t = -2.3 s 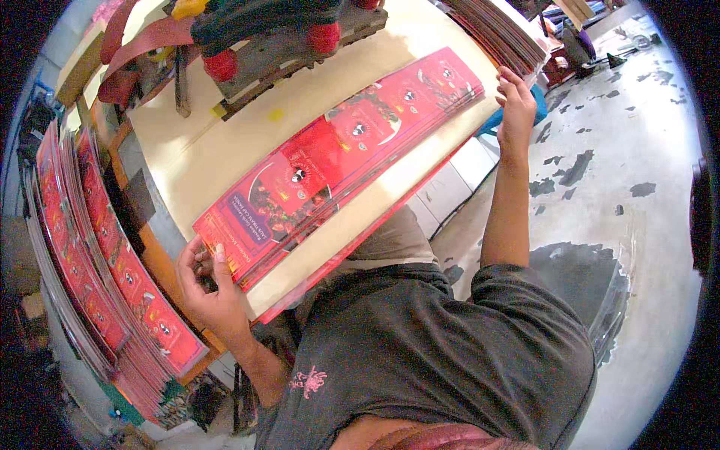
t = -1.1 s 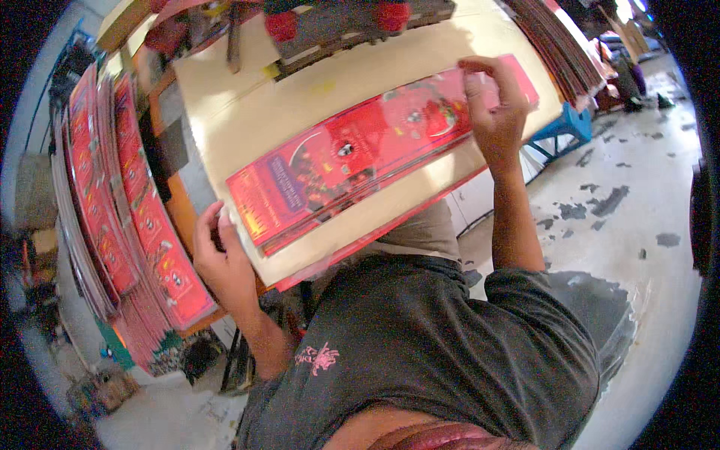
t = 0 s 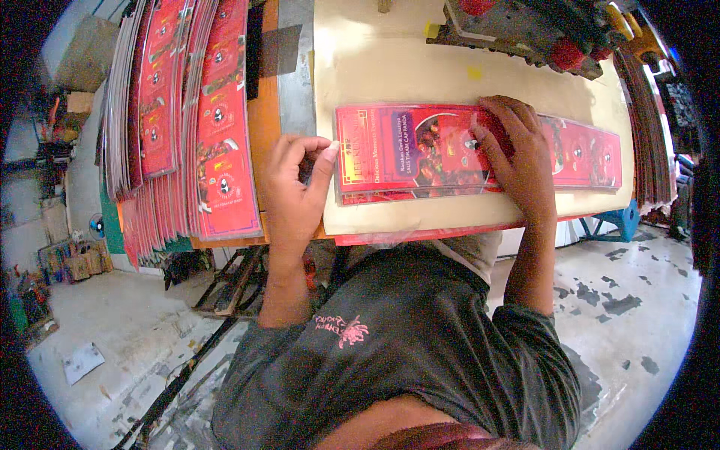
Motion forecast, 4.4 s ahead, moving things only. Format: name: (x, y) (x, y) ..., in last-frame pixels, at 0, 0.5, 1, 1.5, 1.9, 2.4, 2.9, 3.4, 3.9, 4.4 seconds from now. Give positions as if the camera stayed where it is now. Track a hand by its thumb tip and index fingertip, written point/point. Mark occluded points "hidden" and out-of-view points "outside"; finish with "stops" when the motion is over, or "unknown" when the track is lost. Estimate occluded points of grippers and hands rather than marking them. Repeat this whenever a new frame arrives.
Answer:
stack of long red printed packaging sheets: (477, 152) (481, 153) (486, 156) (492, 153) (498, 149) (496, 154) (503, 154) (501, 147) (496, 146) (494, 147)
left hand: (333, 148)/(323, 146) (331, 142)/(321, 145) (333, 147)/(314, 128) (359, 156)/(330, 117) (395, 201)/(403, 108) (396, 204)/(401, 117) (393, 206)/(389, 119) (332, 167)/(295, 125) (324, 170)/(299, 133) (324, 173)/(305, 141)
right hand: (486, 126)/(490, 104) (484, 129)/(492, 105) (477, 129)/(488, 104) (513, 165)/(534, 110) (523, 194)/(531, 112) (527, 193)/(529, 120) (537, 193)/(553, 117) (613, 156)/(624, 157) (611, 151)/(611, 160) (610, 151)/(612, 168)

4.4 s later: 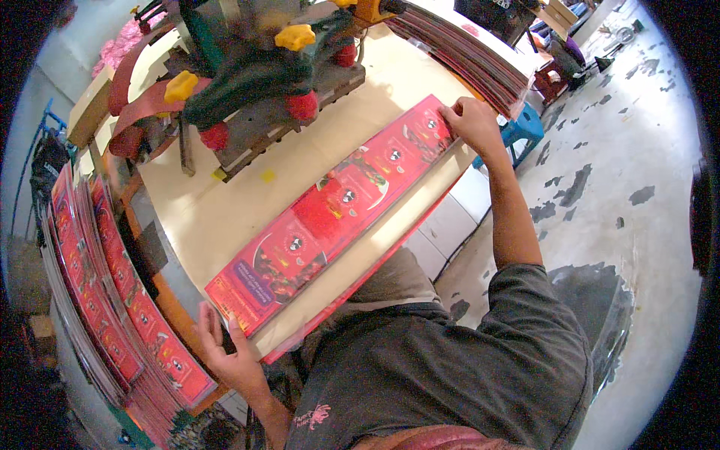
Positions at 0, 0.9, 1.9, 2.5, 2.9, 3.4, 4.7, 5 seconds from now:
stack of long red printed packaging sheets: (328, 214) (332, 209) (315, 196) (322, 191) (326, 188) (329, 186) stops
left hand: (231, 320)/(206, 306) (241, 313)/(208, 299) (213, 297)/(195, 293) (198, 314)/(191, 299) (181, 307)/(194, 290) (180, 304)/(195, 290) (183, 305)/(200, 290) (182, 303)/(201, 288)
right hand: (442, 109)/(459, 118) (449, 98)/(453, 118) (467, 92)/(447, 85) (467, 94)/(453, 79) (469, 95)/(457, 81) (464, 97)/(458, 82) (472, 96)/(457, 83) (477, 91)/(453, 85)

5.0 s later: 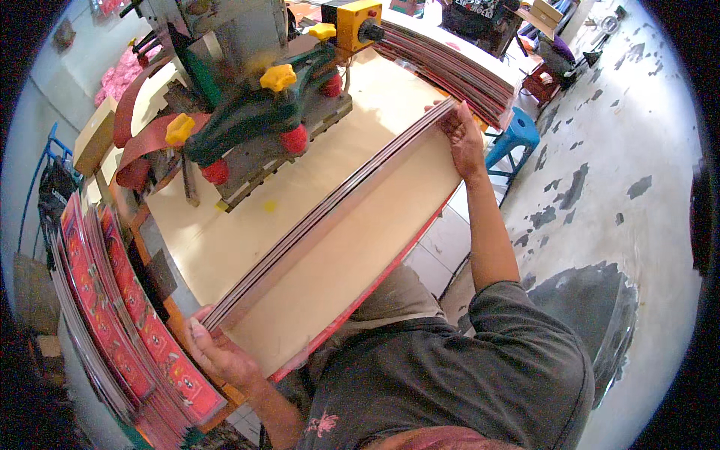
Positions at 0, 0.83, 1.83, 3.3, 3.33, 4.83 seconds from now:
right hand: (464, 105)/(441, 102) (472, 111)/(457, 105) (472, 113)/(457, 103) (469, 111)/(455, 101) (468, 111)/(455, 101) (460, 108)/(444, 106)

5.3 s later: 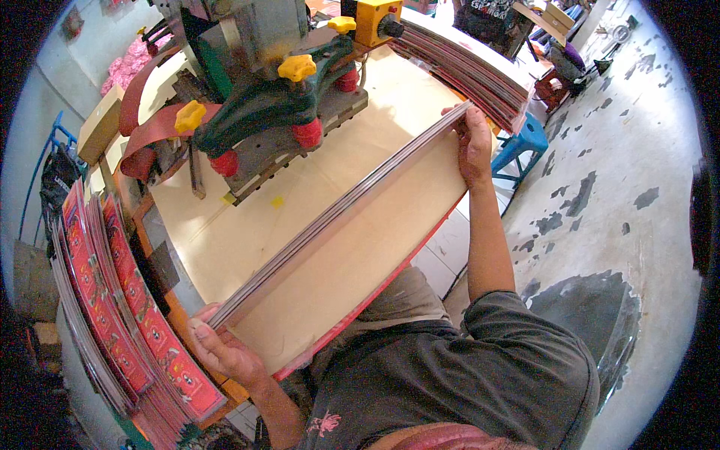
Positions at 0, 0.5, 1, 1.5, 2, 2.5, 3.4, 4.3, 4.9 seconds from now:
left hand: (196, 326)/(215, 313) (197, 326)/(217, 313) (197, 326)/(217, 312) (198, 328)/(216, 314) (234, 319)/(223, 317) (226, 317)/(221, 321) (247, 312)/(239, 318) (281, 331)/(223, 301) (276, 327)/(225, 300)
right hand: (475, 110)/(458, 107) (475, 110)/(459, 107) (474, 111)/(459, 110) (475, 111)/(459, 109) (474, 109)/(457, 109) (465, 112)/(453, 111) (447, 109)/(448, 112) (468, 146)/(465, 120) (467, 152)/(462, 126)

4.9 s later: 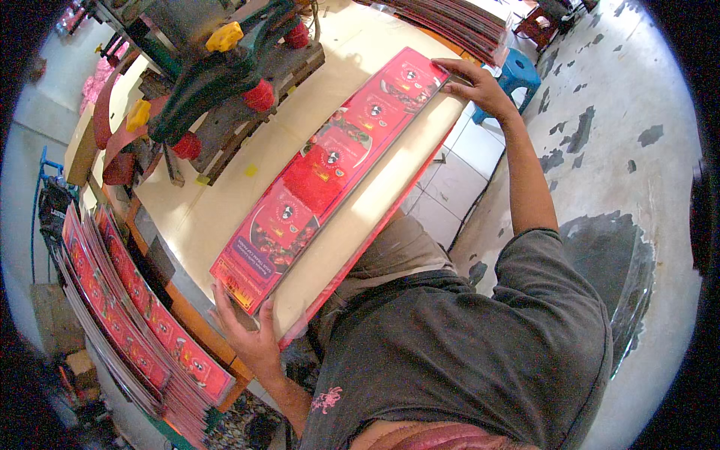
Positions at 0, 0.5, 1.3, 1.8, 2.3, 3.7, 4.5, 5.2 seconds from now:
stack of long red printed packaging sheets: (315, 180) (316, 177) (320, 184) (313, 184) (320, 180) (319, 174) (330, 171) (335, 161)
left hand: (271, 299)/(219, 281) (269, 296)/(221, 283) (281, 317)/(238, 299) (278, 329)/(265, 321) (329, 317)/(315, 297) (247, 305)/(211, 293) (259, 297)/(224, 288) (164, 341)/(135, 351)
right hand: (447, 90)/(438, 63) (448, 87)/(440, 62) (456, 72)/(447, 58) (457, 67)/(448, 55) (456, 74)/(449, 62) (436, 60)/(438, 48) (438, 51)/(440, 44) (458, 45)/(459, 31)

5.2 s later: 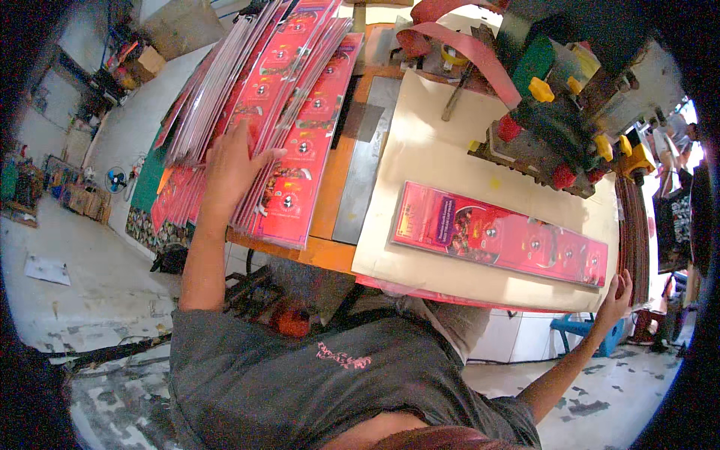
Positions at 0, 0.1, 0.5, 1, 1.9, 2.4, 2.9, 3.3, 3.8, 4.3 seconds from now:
small bunch of long red printed packaging sheets: (270, 73) (271, 72) (270, 70) (271, 70) (283, 72) (290, 73) (302, 84) (303, 85) (305, 81) (300, 69)

